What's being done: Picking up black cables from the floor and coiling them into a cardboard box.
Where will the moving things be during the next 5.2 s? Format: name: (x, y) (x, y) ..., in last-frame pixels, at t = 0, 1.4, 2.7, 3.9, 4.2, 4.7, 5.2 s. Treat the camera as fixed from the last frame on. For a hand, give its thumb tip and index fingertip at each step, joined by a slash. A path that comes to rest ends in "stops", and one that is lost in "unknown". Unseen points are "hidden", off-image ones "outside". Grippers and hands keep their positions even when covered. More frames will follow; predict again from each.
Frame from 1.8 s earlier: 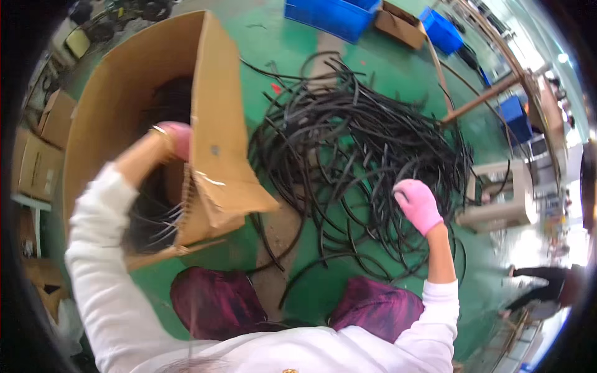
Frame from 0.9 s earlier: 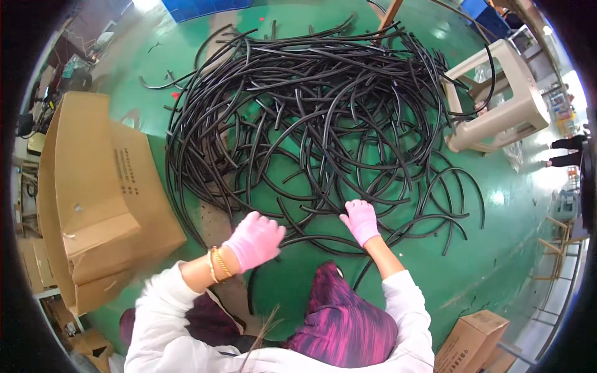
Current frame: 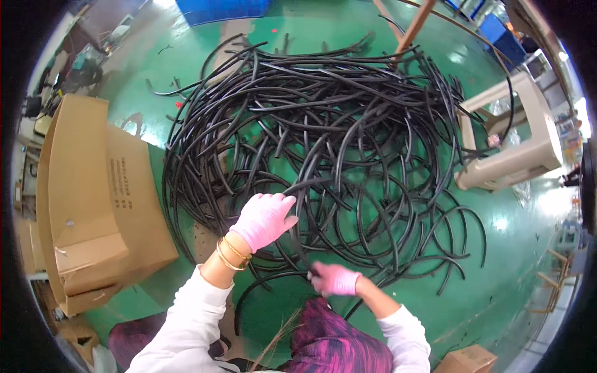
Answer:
bundle of black cables: (303, 256) (315, 274) (316, 279) (329, 278) (455, 297) (410, 247) (328, 214)
left hand: (291, 221)/(288, 205) (318, 261)/(323, 256) (262, 233)/(268, 233) (330, 273)/(339, 263) (243, 201)/(243, 189) (182, 149)/(173, 145) (308, 227)/(303, 201)
right hand: (317, 281)/(319, 277) (307, 283)/(307, 283) (333, 284)/(330, 273) (319, 296)/(310, 281) (436, 285)/(435, 271) (390, 247)/(391, 239) (329, 224)/(319, 207)

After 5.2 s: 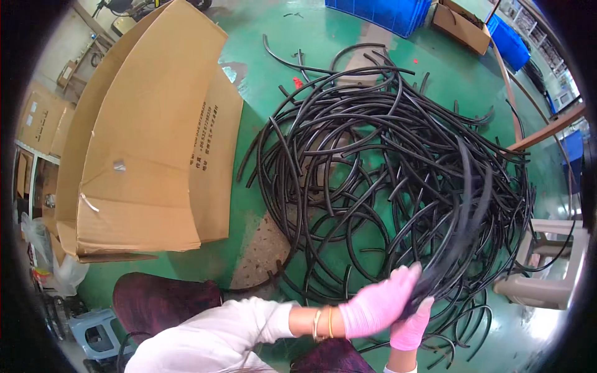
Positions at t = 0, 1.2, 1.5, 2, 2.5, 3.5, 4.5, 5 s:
bundle of black cables: (424, 287) (435, 313) (471, 329) (456, 314) (427, 296) hidden (199, 145) (195, 143)
left hand: (402, 291)/(409, 266) (410, 155)/(417, 143) (296, 129)/(289, 123) (286, 115)/(280, 113) (388, 317)/(419, 277) unknown
right hand: (424, 298)/(413, 274) (409, 333)/(420, 309) (446, 348)/(462, 325) (441, 331)/(452, 304) (445, 298)/(429, 260) unknown

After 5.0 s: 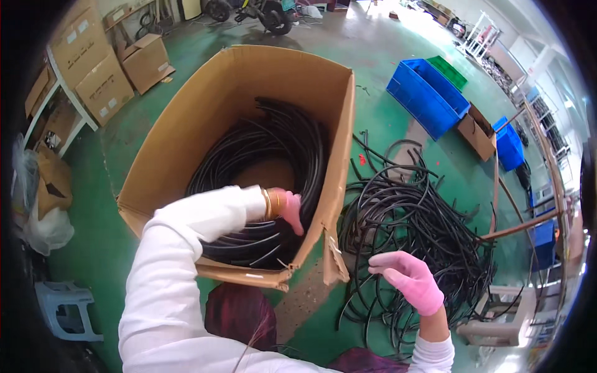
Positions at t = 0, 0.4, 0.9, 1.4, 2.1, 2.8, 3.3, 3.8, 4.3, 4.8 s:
bundle of black cables: hidden hidden hidden hidden hidden hidden hidden (434, 293) (420, 267) (429, 314)
tangled pile of black cables: (415, 238) (415, 238) (415, 238) (415, 238) (432, 252) (405, 288) stops
left hand: (298, 231)/(295, 204) (370, 53)/(358, 37) (545, 246)/(555, 230) outside (370, 311)/(368, 309) (376, 319)/(377, 315) (362, 321)/(363, 316) (373, 316)/(373, 312) (378, 311)/(378, 307) (377, 272)/(389, 277)
right hand: (386, 269)/(378, 259) (257, 288)/(275, 268) (426, 357)/(412, 344) (475, 301)/(478, 303) (455, 261)/(463, 250) (393, 328)/(406, 319) (428, 311)/(431, 306) (432, 303)/(437, 297) (414, 273)/(418, 272) (425, 325)/(425, 323)

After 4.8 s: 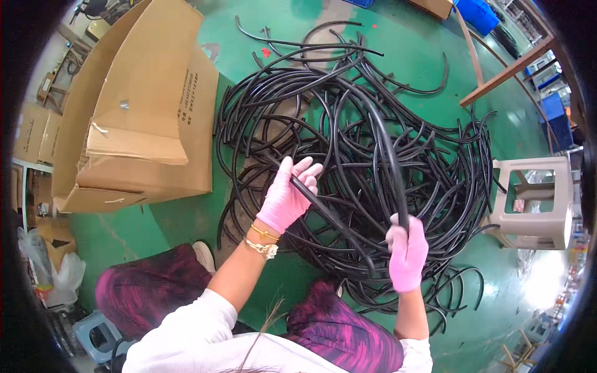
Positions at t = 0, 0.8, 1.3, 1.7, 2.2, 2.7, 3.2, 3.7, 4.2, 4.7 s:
bundle of black cables: (399, 205) (260, 156) (292, 182) (300, 182) (298, 190) (279, 192) (284, 194) (250, 188) (263, 187) (275, 197)
left hand: (285, 157)/(310, 160) (267, 162)/(276, 184) (302, 177)/(316, 180) (304, 185)/(314, 191) (291, 169)/(309, 176) (286, 187)/(291, 187) (273, 190)/(293, 188) (252, 191)/(261, 185) (269, 198)/(276, 184) (279, 192)/(292, 179)
right hand: (395, 228)/(395, 222) (377, 193)/(386, 190) (336, 176)/(340, 179) (313, 229)/(318, 223) (305, 249)/(312, 241) (304, 229)/(316, 211) (286, 225)/(299, 216) (361, 150)/(368, 150) (349, 147)/(358, 146) (358, 171)/(367, 162)

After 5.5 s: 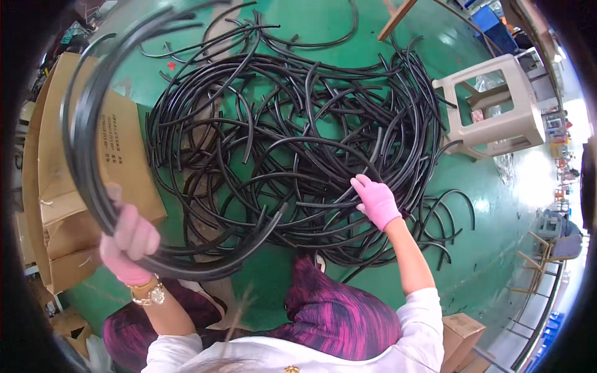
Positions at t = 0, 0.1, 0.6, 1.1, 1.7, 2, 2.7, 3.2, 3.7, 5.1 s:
bundle of black cables: (112, 219) (136, 213) (151, 224) (116, 248) (166, 207) (146, 213) hidden (31, 198) (50, 205) hidden
left hand: (108, 226)/(115, 185) (133, 226)/(144, 182) (142, 214)/(153, 179) (96, 234)/(88, 181) (248, 191)/(249, 171) (242, 190)/(243, 173) unknown
right hand: (360, 206)/(356, 188) (363, 199)/(360, 184) (325, 217)/(328, 214) (412, 105)/(416, 108) (250, 212)/(244, 163) (252, 217)/(258, 159) (170, 120)/(157, 79) (174, 139)/(159, 131) (178, 163)/(171, 158) unknown

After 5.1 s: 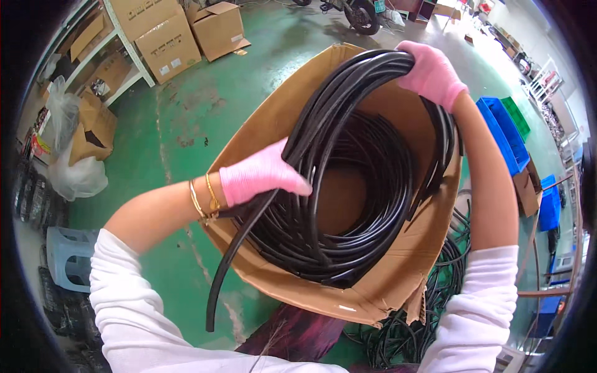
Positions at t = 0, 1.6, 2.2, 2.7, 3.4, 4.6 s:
bundle of black cables: (312, 135) (292, 156) (348, 180) hidden hidden hidden
small bunch of black cables: hidden hidden hidden (429, 370) (428, 359) (488, 347)
left hand: (313, 192)/(325, 160) (266, 224)/(291, 212) (269, 248)/(301, 226) (522, 260)/(529, 246) (422, 357)/(422, 348) (453, 340)/(462, 330)
right hand: (401, 75)/(399, 57) (374, 143)/(385, 131) (489, 241)/(493, 220) (431, 372)/(434, 369) (430, 360)/(432, 359) (504, 333)/(499, 334)

